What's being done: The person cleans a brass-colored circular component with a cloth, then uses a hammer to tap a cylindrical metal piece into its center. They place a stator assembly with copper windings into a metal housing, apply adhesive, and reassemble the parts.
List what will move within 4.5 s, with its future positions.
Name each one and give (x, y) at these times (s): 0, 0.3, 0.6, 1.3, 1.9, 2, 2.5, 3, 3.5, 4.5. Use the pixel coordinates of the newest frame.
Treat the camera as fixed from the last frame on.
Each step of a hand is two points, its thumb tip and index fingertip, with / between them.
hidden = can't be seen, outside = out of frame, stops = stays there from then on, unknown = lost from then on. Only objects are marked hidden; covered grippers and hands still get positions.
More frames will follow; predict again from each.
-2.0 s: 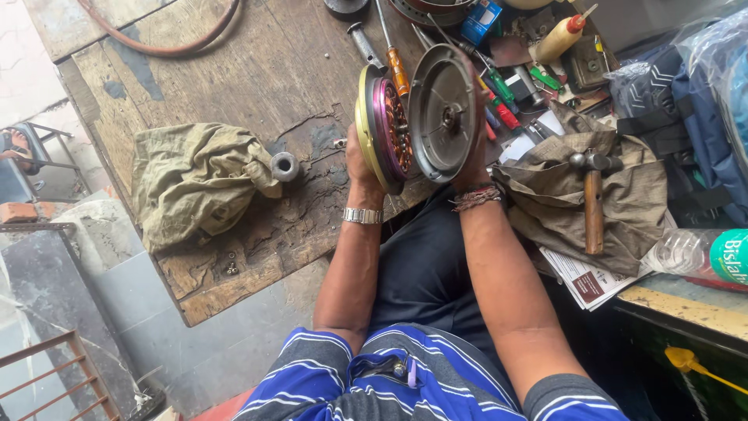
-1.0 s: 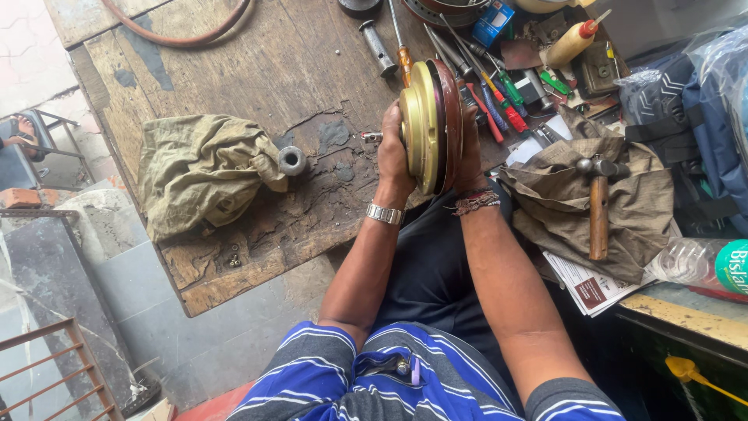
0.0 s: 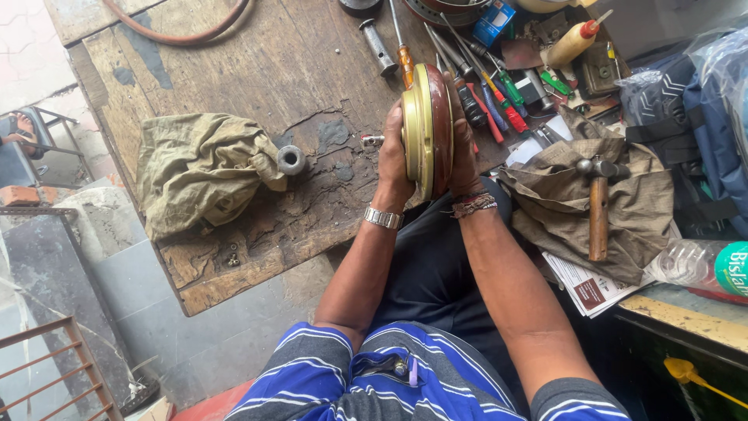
brass-colored motor housing with stator: (417, 132) (413, 134) (401, 139) (395, 140) (393, 140) (392, 140) (386, 139) hidden hidden hidden
maroon and gold round motor cover: (441, 131) (436, 133) (426, 137) (420, 139) (418, 139) (418, 139) (416, 142) (409, 99) (405, 125) (421, 125)
wooden-handled hammer: (598, 203) (598, 203) (598, 203) (598, 203) (598, 203) (598, 203) (598, 203) (594, 198) (619, 189) (474, 160)
left hand: (394, 110)/(413, 93) (392, 112)/(413, 96) (384, 118)/(413, 108) (384, 122)/(406, 103) (384, 125)/(408, 106) (384, 125)/(409, 107) (385, 128)/(408, 112) (409, 85)/(463, 66) (400, 100)/(443, 82) (412, 110)/(447, 90)
right hand: (467, 124)/(447, 77) (465, 126)/(446, 78) (452, 131)/(436, 82) (439, 135)/(433, 84) (435, 135)/(431, 84) (434, 136)/(431, 83) (436, 146)/(459, 87) (577, 219)/(612, 191) (606, 208)/(636, 186) (473, 196)/(488, 170)

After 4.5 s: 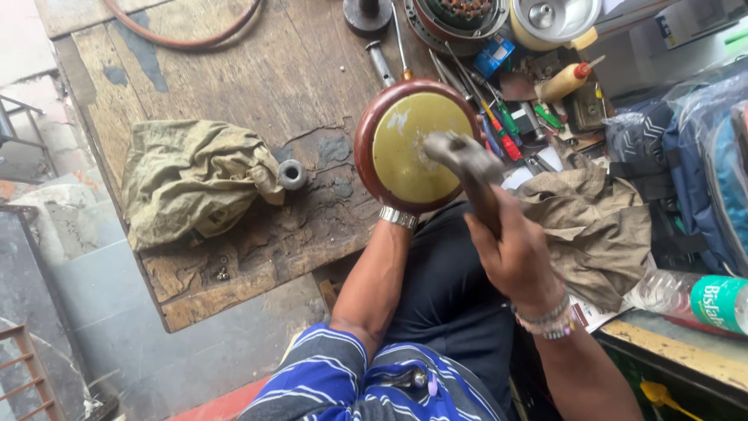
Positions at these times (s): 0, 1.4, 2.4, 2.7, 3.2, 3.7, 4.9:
brass-colored motor housing with stator: hidden (372, 138) (391, 156) (387, 157) (389, 157) stops
wooden-handled hammer: (477, 187) (590, 234) (592, 247) stops
olive green cloth: (193, 179) (193, 179) (193, 179) (193, 179) (193, 179) (193, 179) (171, 212)
left hand: (411, 130)/(445, 114) (347, 115)/(351, 90) (399, 164)/(369, 107) (331, 189)/(321, 172) (340, 162)/(336, 148) (325, 185)/(311, 172) (164, 212)/(147, 202)
right hand: (473, 221)/(488, 197) (577, 257)/(613, 233) (455, 154)/(462, 141) (453, 152)/(454, 145) (432, 163)/(436, 146) (452, 150)/(457, 143) (329, 263)/(305, 254)

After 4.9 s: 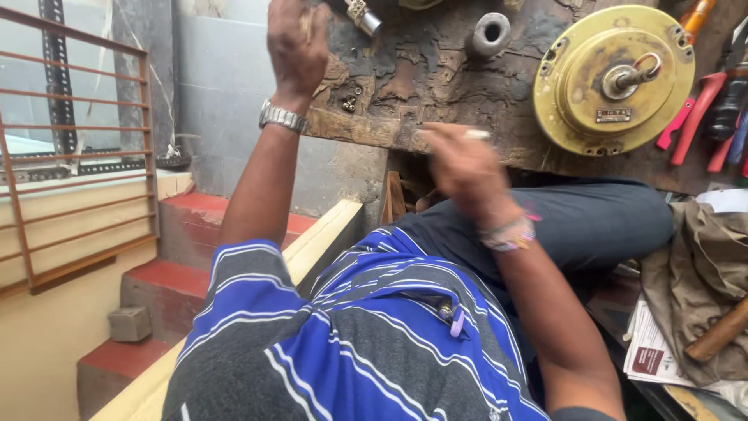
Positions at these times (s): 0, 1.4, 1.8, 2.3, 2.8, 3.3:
olive green cloth: (339, 6) outside stops
bunch of small screws: (352, 98) hidden (432, 99) (581, 129) (604, 123) (627, 116)
left hand: (323, 4)/outside (358, 100)/(351, 98) (350, 107)/(353, 99) (410, 108)/(409, 103) (599, 100)/(601, 96) (602, 104)/(606, 96)
right hand: (443, 157)/(430, 134) (404, 97)/(402, 94) (448, 79)/(433, 73) (575, 129)/(575, 112) (656, 118)/(654, 104) (621, 118)/(621, 109)

